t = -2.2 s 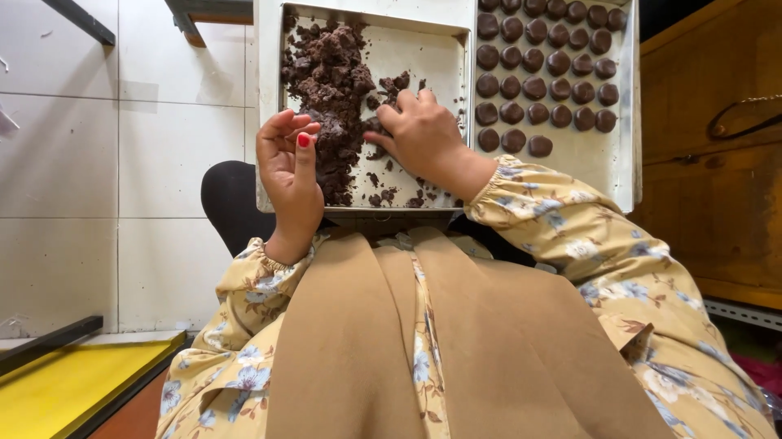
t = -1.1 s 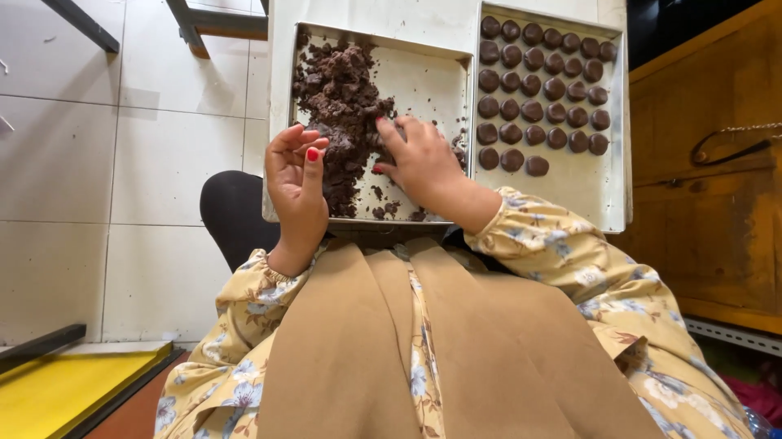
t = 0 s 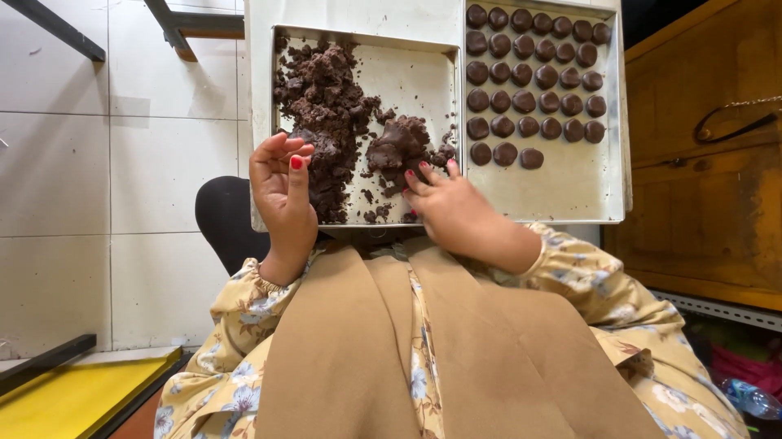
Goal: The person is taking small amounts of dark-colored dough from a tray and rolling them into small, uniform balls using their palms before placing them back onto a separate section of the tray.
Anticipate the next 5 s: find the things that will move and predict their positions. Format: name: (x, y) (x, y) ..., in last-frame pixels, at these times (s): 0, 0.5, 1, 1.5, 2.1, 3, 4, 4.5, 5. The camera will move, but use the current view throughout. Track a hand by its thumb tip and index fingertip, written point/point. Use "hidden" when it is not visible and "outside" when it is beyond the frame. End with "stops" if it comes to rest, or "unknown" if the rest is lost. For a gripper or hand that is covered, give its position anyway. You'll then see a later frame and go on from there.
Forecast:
large lump of dark chocolate dough: (398, 146) (376, 140) (395, 133) stops
small round chocolate dough ball: hidden hidden hidden hidden hidden (432, 152) (413, 162) (422, 159) (411, 152)
left hand: (298, 160)/(286, 140) (305, 157)/(295, 135) (421, 212)/(388, 155) (415, 219)/(393, 168) (415, 220)/(398, 182) (405, 226)/(399, 179) (401, 228)/(398, 181) (404, 231)/(397, 181) (411, 184)/(408, 152)
right hand: (421, 212)/(407, 198) (397, 156)/(380, 126) (418, 167)/(400, 136) (416, 172)/(419, 156) (419, 166)/(414, 153) (441, 156)/(430, 133) (412, 167)/(409, 154) (418, 169)/(414, 148) (424, 157)/(408, 139)

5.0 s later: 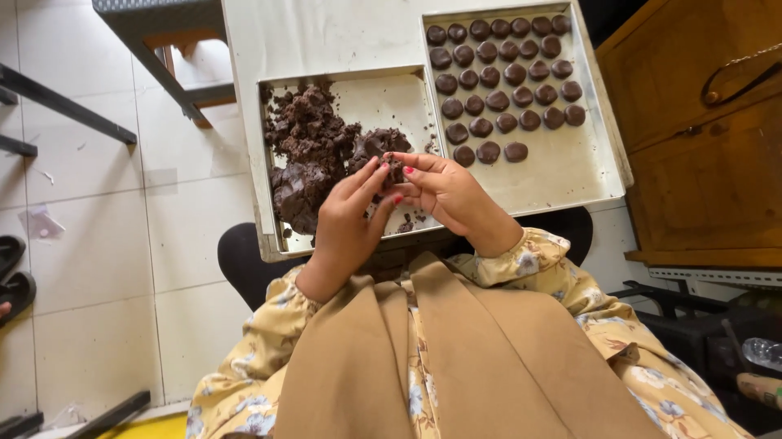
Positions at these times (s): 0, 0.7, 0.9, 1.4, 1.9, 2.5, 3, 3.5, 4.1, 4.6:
small round chocolate dough ball: (393, 168) (430, 163) (421, 171) (405, 153) (360, 167) (375, 168) (388, 169) (395, 180) (406, 171) (418, 163)
left hand: (399, 197)/(389, 168) (389, 195)/(376, 174) (386, 196)/(377, 178) (376, 187)/(379, 167) (307, 127)/(345, 159) (367, 122)/(380, 143) (382, 137)/(377, 127) (362, 120)/(391, 114) (370, 195)/(356, 119) (322, 123)/(359, 63)
right hand: (406, 170)/(390, 157) (418, 128)/(425, 161) (410, 140)/(404, 157) (424, 119)/(393, 138) (430, 152)/(408, 127) (436, 154)/(421, 136) (433, 162)/(424, 151) (400, 181)/(386, 164) (411, 106)/(409, 38) (417, 96)/(418, 30)

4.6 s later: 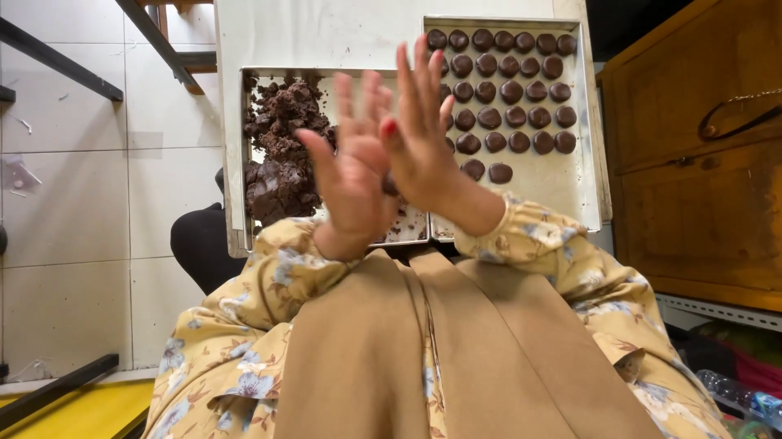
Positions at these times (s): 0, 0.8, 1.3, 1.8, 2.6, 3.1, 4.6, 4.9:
small round chocolate dough ball: (391, 184) (386, 188) (383, 190) (387, 194) (397, 199) (392, 192) (396, 195) (409, 198)
left hand: (293, 135)/(343, 70) (319, 203)/(323, 125) (316, 144)/(388, 111) (339, 147)/(410, 115) (346, 147)/(407, 121) (326, 148)/(390, 110) (330, 137)/(399, 95) (350, 135)/(431, 101)
right hand: (394, 121)/(406, 47) (377, 126)/(393, 51) (413, 146)/(397, 82) (398, 227)/(384, 186) (425, 235)/(418, 177) (415, 235)/(417, 180) (422, 234)/(409, 174) (422, 207)/(412, 185)

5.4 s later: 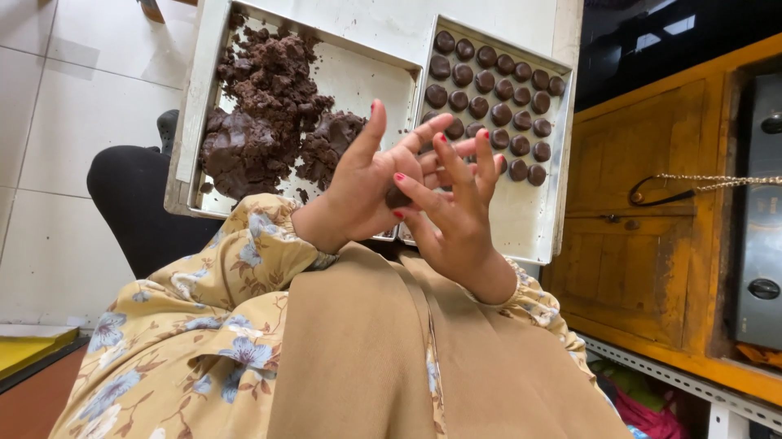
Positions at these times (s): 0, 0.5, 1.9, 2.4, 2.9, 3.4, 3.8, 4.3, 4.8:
small round chocolate dough ball: (398, 195) (387, 183) (391, 196) (384, 189) (404, 197) (400, 183) (402, 194) (400, 187) (431, 197)
left hand: (375, 102)/(459, 119) (362, 105)/(428, 106) (349, 139)/(434, 118) (318, 125)/(408, 99) (357, 115)/(445, 115) (361, 114)/(434, 108) (367, 114)/(436, 105) (338, 116)/(418, 95) (358, 134)/(430, 116)
right hand: (406, 201)/(400, 181) (395, 222)/(392, 180) (392, 228)/(393, 185) (398, 228)/(398, 177) (398, 214)/(403, 174) (413, 197)/(417, 152) (399, 208)/(399, 174) (411, 228)/(435, 163) (426, 213)/(429, 187)

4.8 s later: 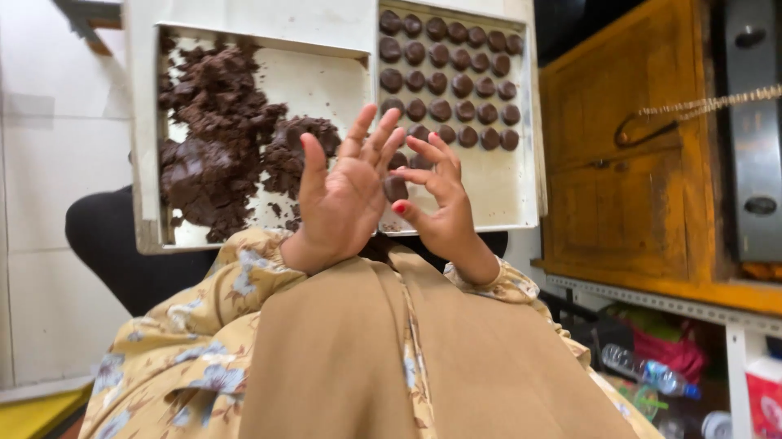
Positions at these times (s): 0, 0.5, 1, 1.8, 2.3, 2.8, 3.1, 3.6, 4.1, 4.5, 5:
small round chocolate dough ball: (395, 188) (470, 163) hidden hidden (468, 164) stops
left hand: (305, 139)/(378, 104) (256, 139)/(323, 115) (216, 138)/(275, 111) (39, 125)/(92, 73) (58, 135)/(119, 100) (68, 137)/(125, 106) (83, 138)/(140, 106) (76, 141)/(130, 113) (60, 161)/(117, 128) (77, 161)/(132, 127) (117, 133)/(167, 106)
right hand: (396, 203)/(396, 176) (466, 174)/(477, 154) (440, 173)/(456, 160) (434, 178)/(451, 154) (339, 195)/(335, 177) (313, 165)/(325, 127) (328, 140)/(330, 151) (339, 181)/(292, 140) (352, 184)/(310, 160) (320, 189)/(287, 166) (315, 176)/(279, 150)

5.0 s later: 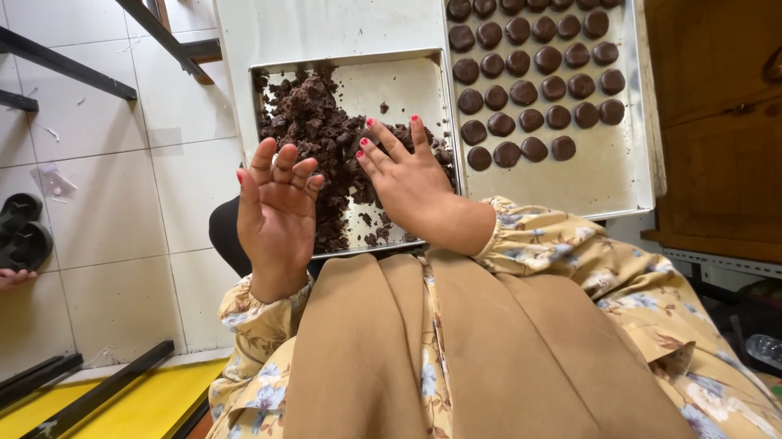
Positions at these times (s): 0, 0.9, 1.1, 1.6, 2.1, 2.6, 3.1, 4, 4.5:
small piece of chocolate dough: hidden hidden hidden (408, 131) (412, 157) (401, 190) (424, 180) (424, 183) (438, 149)
left hand: (236, 175)/(269, 143) (235, 178)/(258, 149) (224, 179)/(246, 147) (313, 177)/(324, 151) (400, 175)/(400, 156) (389, 190)/(388, 179) (412, 185)/(412, 173) (409, 185)/(407, 172) (387, 176)/(380, 159)
right hand: (398, 182)/(363, 161) (413, 141)/(385, 109) (417, 158)/(398, 139) (416, 141)/(400, 127) (413, 177)/(415, 134) (405, 193)/(405, 177) (418, 182)/(412, 167) (407, 200)/(407, 164) (443, 155)/(434, 131)

